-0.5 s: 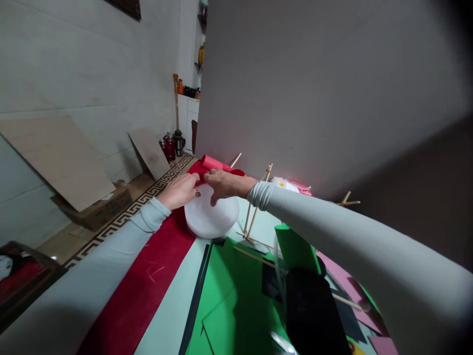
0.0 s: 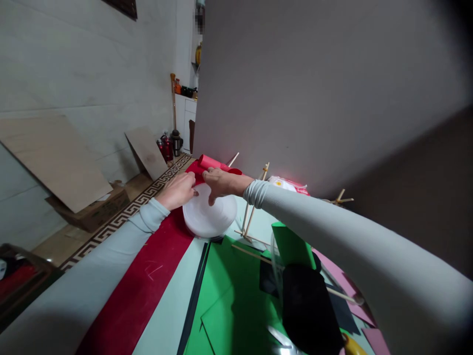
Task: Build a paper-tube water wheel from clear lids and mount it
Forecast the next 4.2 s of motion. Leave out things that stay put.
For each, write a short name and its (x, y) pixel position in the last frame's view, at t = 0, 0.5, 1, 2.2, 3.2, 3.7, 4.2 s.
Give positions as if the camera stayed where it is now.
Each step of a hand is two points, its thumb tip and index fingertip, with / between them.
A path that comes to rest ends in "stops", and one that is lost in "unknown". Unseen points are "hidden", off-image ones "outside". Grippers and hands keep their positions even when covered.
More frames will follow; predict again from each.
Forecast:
left hand: (200, 190)/(196, 185) (196, 192)/(192, 190) (200, 194)/(196, 188) (206, 199)/(199, 193) (202, 195)/(200, 184) (201, 195)/(201, 184) (206, 196)/(201, 184)

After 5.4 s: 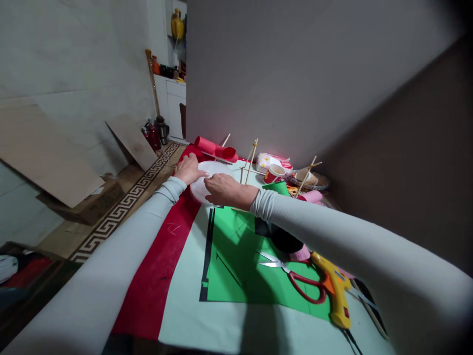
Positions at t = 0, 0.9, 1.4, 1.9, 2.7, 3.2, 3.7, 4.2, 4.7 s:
clear round plastic lid: (210, 178) (211, 178) (211, 180) (210, 174) (214, 165) (243, 206) (294, 264) (375, 294) (434, 315)
clear round plastic lid: hidden hidden hidden hidden (213, 167) (241, 206) (284, 261) (352, 286) (418, 310)
right hand: (206, 199)/(205, 190) (205, 201)/(204, 190) (200, 200)/(199, 189) (204, 184)/(204, 173) (214, 170)/(210, 168) (286, 198)/(277, 185) (321, 231)/(307, 214) (368, 247)/(349, 230) (382, 286)/(394, 272)

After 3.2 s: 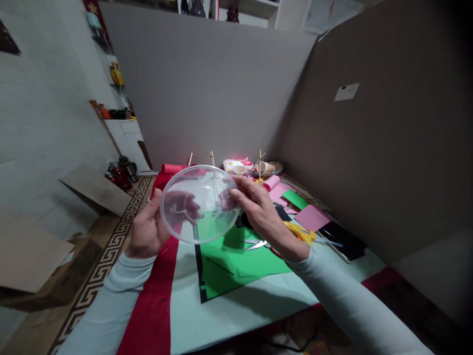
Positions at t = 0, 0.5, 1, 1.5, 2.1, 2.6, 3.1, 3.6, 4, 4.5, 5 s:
clear round plastic lid: (200, 203) (225, 223) (270, 223) (302, 220) (274, 223) (254, 223) (243, 228) (296, 126) (298, 164) (300, 190) (289, 173)
clear round plastic lid: (200, 205) (227, 225) (273, 224) (308, 222) (278, 225) (257, 226) (231, 226) (162, 183) (168, 193) (174, 200) (204, 190)
left hand: (155, 186)/(187, 193) (179, 216)/(218, 200) (225, 219)/(258, 204) (262, 221)/(285, 206) (263, 240)/(249, 207) (251, 249)/(231, 210) (233, 250)/(215, 213) (153, 196)/(147, 189) (157, 179)/(154, 180) (160, 185)/(157, 186) (220, 198)/(216, 198)
right hand: (228, 188)/(223, 182) (255, 200)/(246, 193) (288, 199)/(278, 194) (303, 220)/(300, 207) (278, 271)/(267, 220) (270, 263)/(249, 227) (264, 255)/(236, 228) (345, 135)/(327, 142) unknown

